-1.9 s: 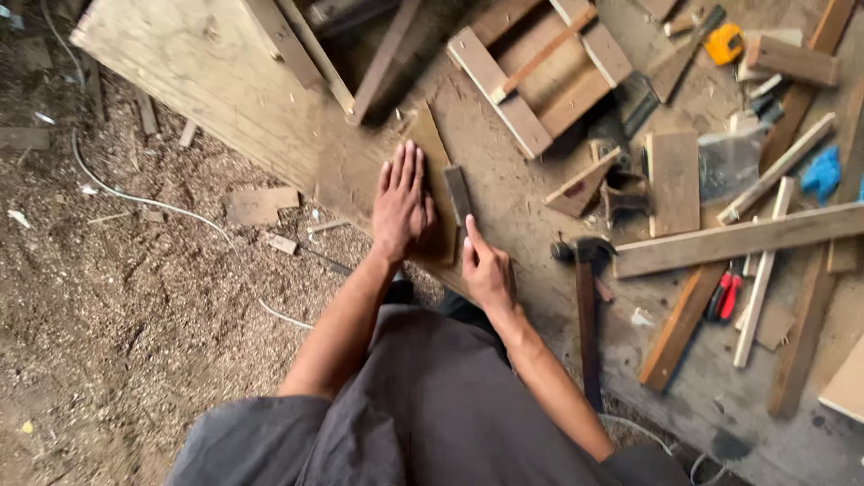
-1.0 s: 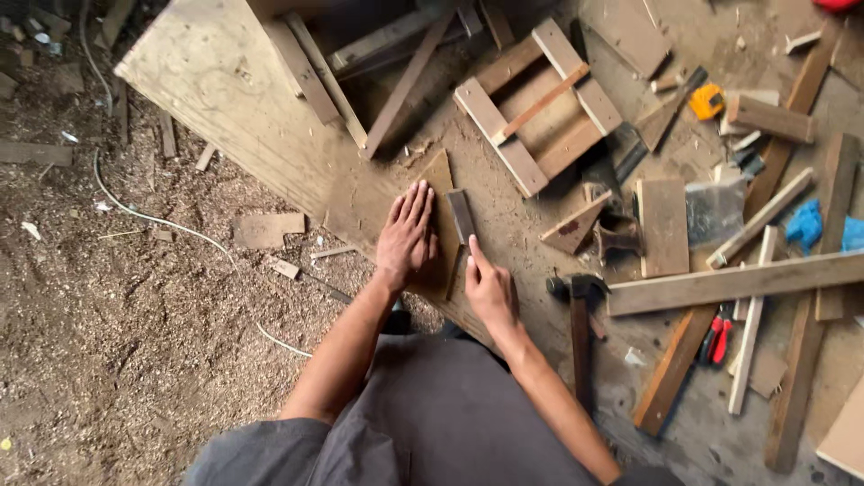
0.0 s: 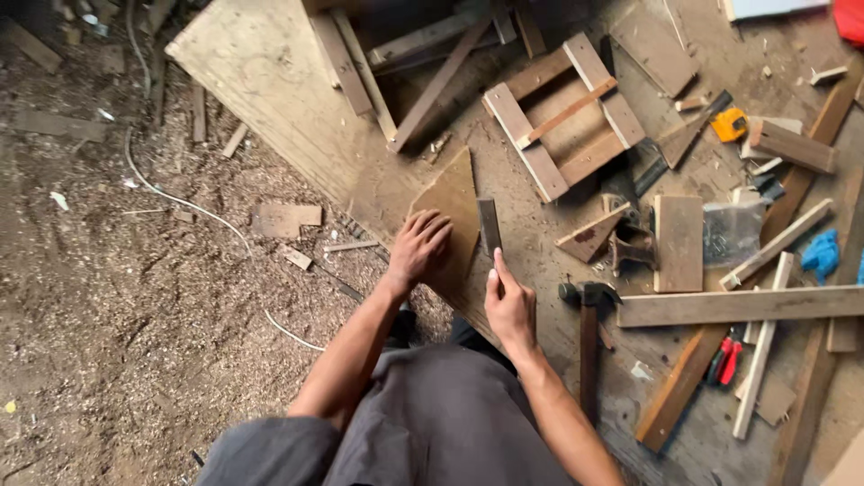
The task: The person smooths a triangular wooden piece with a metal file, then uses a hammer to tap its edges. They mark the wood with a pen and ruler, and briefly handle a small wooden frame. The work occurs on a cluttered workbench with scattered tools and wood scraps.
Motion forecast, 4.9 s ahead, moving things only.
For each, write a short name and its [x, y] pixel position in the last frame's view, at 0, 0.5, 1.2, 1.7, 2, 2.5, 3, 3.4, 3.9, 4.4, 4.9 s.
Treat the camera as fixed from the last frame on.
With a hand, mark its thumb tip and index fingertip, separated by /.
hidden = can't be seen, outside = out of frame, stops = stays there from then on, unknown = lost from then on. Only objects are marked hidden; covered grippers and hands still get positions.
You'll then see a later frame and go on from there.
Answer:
metal file with wooden handle: [494, 247] [455, 244] [463, 230] [455, 200] [467, 220] [478, 260] [468, 259] [465, 256] [460, 221] [457, 239] [449, 210]
left hand: [444, 240]/[451, 220] [434, 246]/[426, 233] [436, 248]/[428, 229] [428, 255]/[428, 231] [434, 252]/[426, 234] [437, 245]/[427, 227] [436, 253]/[424, 216] stops
right hand: [491, 272]/[495, 248] [455, 253]/[453, 228] [458, 232]/[465, 209] [449, 237]/[458, 213] [462, 250]/[470, 227] [473, 277]/[479, 252] [464, 277]/[470, 254] [458, 263]/[465, 238] [452, 258]/[462, 234] [449, 250]/[455, 223] [450, 243]/[456, 218]

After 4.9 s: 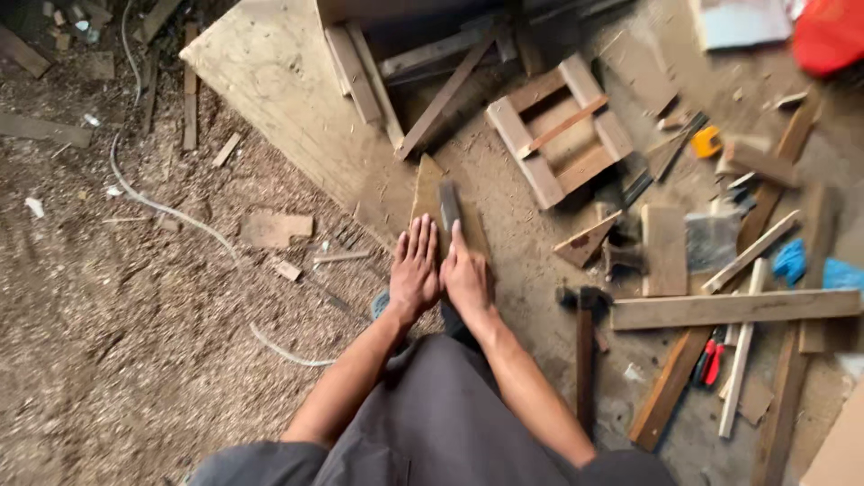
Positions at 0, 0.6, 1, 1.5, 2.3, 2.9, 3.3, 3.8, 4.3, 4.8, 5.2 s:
pointed wooden board: [444, 229] [448, 233] [447, 232] [453, 233] [460, 230] [463, 228] [456, 226] [457, 231] [451, 209] [448, 238] [468, 245]
metal file with wooden handle: [454, 225] [447, 200] [450, 202] [459, 241] [462, 254] [447, 238] [463, 201] [473, 199] [528, 254] [516, 257] [517, 271]
left hand: [445, 261]/[431, 224] [447, 272]/[437, 233] [450, 268]/[437, 233] [449, 278]/[440, 250] [451, 275]/[445, 245] [445, 285]/[452, 262] [448, 280]/[452, 260] [442, 285]/[451, 260] [429, 262]/[427, 243] [427, 285]/[427, 300] [465, 288]/[439, 233]
right hand: [455, 257]/[460, 233] [449, 235]/[454, 212] [450, 226]/[452, 204] [463, 260]/[463, 233] [464, 267]/[464, 242] [455, 267]/[455, 246] [460, 230]/[466, 208] [472, 209]/[480, 187] [524, 277]/[538, 252] [515, 271]/[519, 274] [510, 279]/[514, 289]

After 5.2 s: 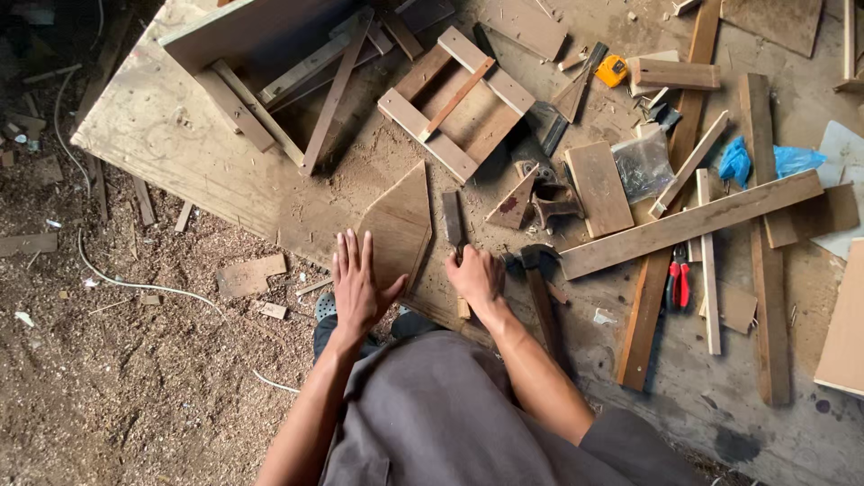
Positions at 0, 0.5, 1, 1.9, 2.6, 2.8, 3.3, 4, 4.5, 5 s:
pointed wooden board: [394, 235] [405, 235] [421, 246] [400, 228] [394, 224] [387, 219] [399, 223] [399, 229] stops
metal file with wooden handle: [456, 244] [470, 244] [480, 237] [481, 235] [481, 235] [481, 235] [472, 238] [402, 232] [407, 214] [411, 219]
left hand: [405, 276]/[362, 231] [399, 268]/[370, 245] [413, 266]/[382, 240] [399, 258]/[362, 231] [387, 251]/[343, 224] [388, 255]/[354, 223] [410, 257]/[385, 224] [412, 262]/[368, 238] stops
right hand: [453, 254]/[461, 262] [465, 250]/[474, 257] [447, 246]/[468, 223] [425, 239]/[446, 211] [427, 242]/[451, 215] [452, 239]/[474, 214] [471, 248]/[475, 224] [421, 235]/[397, 225] [420, 221]/[398, 215] [417, 212]/[404, 208]

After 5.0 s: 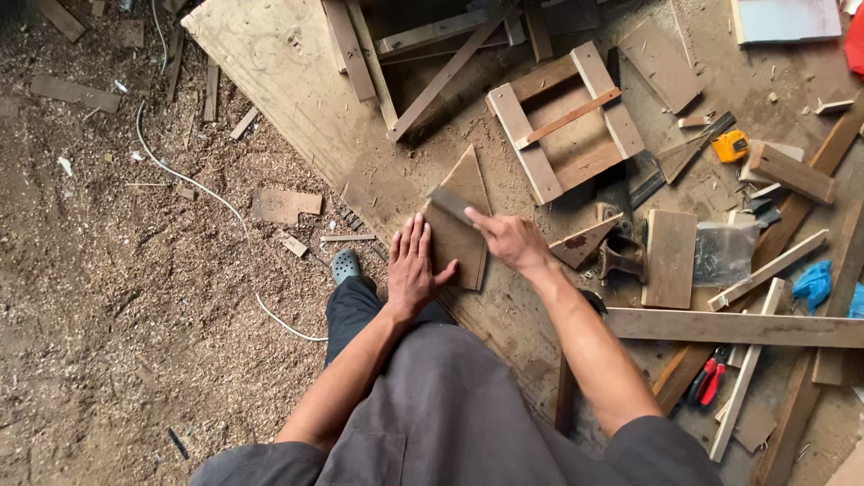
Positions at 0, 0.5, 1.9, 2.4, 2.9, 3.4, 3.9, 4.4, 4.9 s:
pointed wooden board: [454, 224] [455, 224] [462, 221] [467, 218] [466, 224] [468, 219] stops
metal file with wooden handle: [473, 219] [474, 227] [451, 211] [466, 191] [451, 214] [450, 209] [466, 176] [459, 210] [439, 223]
left hand: [455, 259]/[424, 220] [451, 254]/[423, 219] [427, 264]/[444, 225] [424, 271]/[443, 233] [418, 257]/[440, 227] [422, 262]/[445, 229] [422, 268]/[439, 235] [428, 260]/[442, 227] [423, 270]/[440, 238]
right hand: [482, 214]/[469, 204] [472, 253]/[479, 221] [442, 227]/[456, 204] [446, 218]/[464, 195] [445, 223]/[460, 199] [442, 221]/[459, 196] [446, 208]/[468, 183] [449, 229]/[466, 208] [435, 230]/[452, 202]

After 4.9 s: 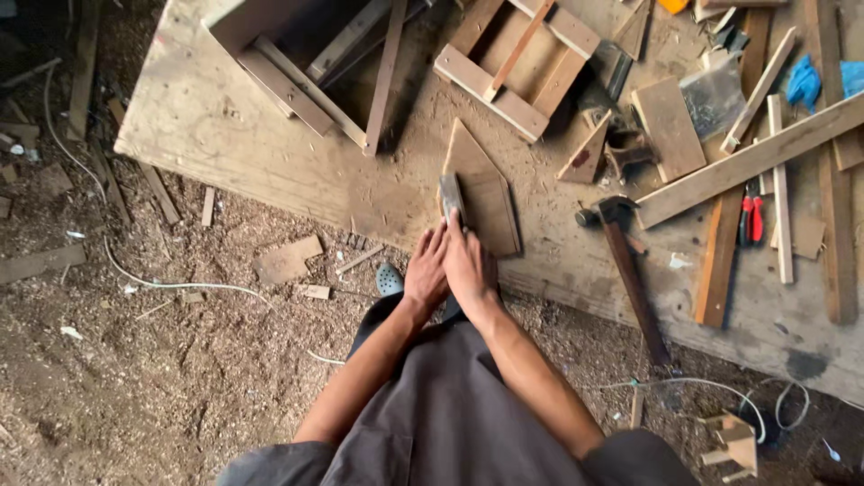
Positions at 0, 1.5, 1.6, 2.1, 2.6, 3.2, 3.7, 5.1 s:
pointed wooden board: [477, 194] [474, 190] [477, 191] [471, 196] [453, 198] [451, 193] [454, 193] [460, 188]
metal file with wooden handle: [455, 216] [453, 235] [455, 233] [460, 220] [487, 224] [478, 180] [483, 167] [480, 157]
left hand: [459, 264]/[460, 228] [453, 269]/[454, 235] [452, 268]/[454, 236] [452, 257]/[456, 223] [443, 223]/[435, 194] [457, 209]/[442, 171] [457, 209]/[444, 171] [483, 184]/[460, 148]
right hand: [454, 224]/[457, 192] [457, 263]/[453, 230] [454, 260]/[453, 228] [464, 225]/[465, 196] [490, 241]/[487, 216] [486, 194]/[480, 169] [489, 176]/[485, 153] [486, 176]/[483, 154]

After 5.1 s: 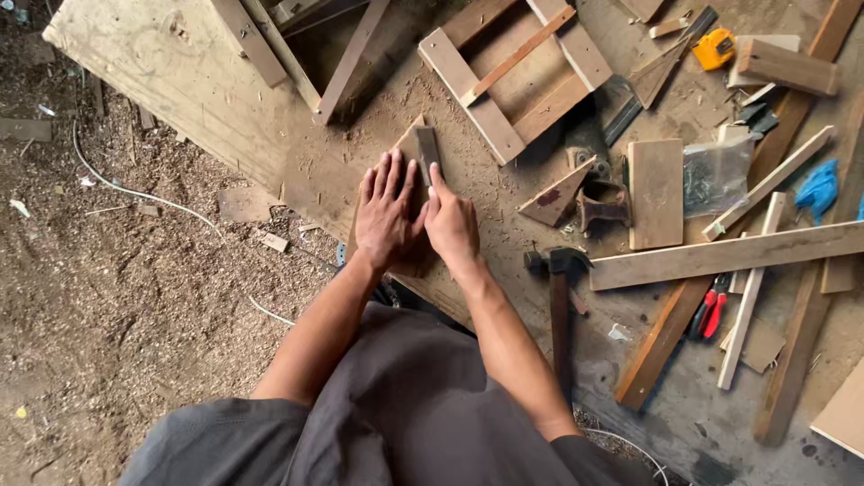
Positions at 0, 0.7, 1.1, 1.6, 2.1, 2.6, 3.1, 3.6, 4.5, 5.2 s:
pointed wooden board: [402, 203] [397, 194] [398, 200] [396, 194] [399, 195] [377, 211] [422, 208] [411, 211] [415, 215] [427, 199]
metal file with wooden handle: [432, 171] [426, 159] [425, 168] [421, 164] [420, 175] [391, 191] [392, 184] [390, 182] [391, 181] [385, 149]
left hand: [428, 203]/[410, 158] [425, 200]/[405, 157] [422, 196]/[399, 150] [422, 206]/[400, 149] [414, 195]/[395, 154] [383, 237]/[385, 198] [406, 239]/[418, 210] [406, 234]/[429, 203] [400, 236]/[421, 205] [405, 229]/[422, 201]
right hand: [433, 194]/[437, 169] [429, 190]/[430, 162] [425, 179]/[424, 151] [422, 173]/[419, 143] [413, 196]/[418, 167] [392, 207]/[393, 176] [393, 205]/[395, 179] [394, 209]/[393, 176] [385, 208]/[389, 169] [382, 189]/[386, 146]

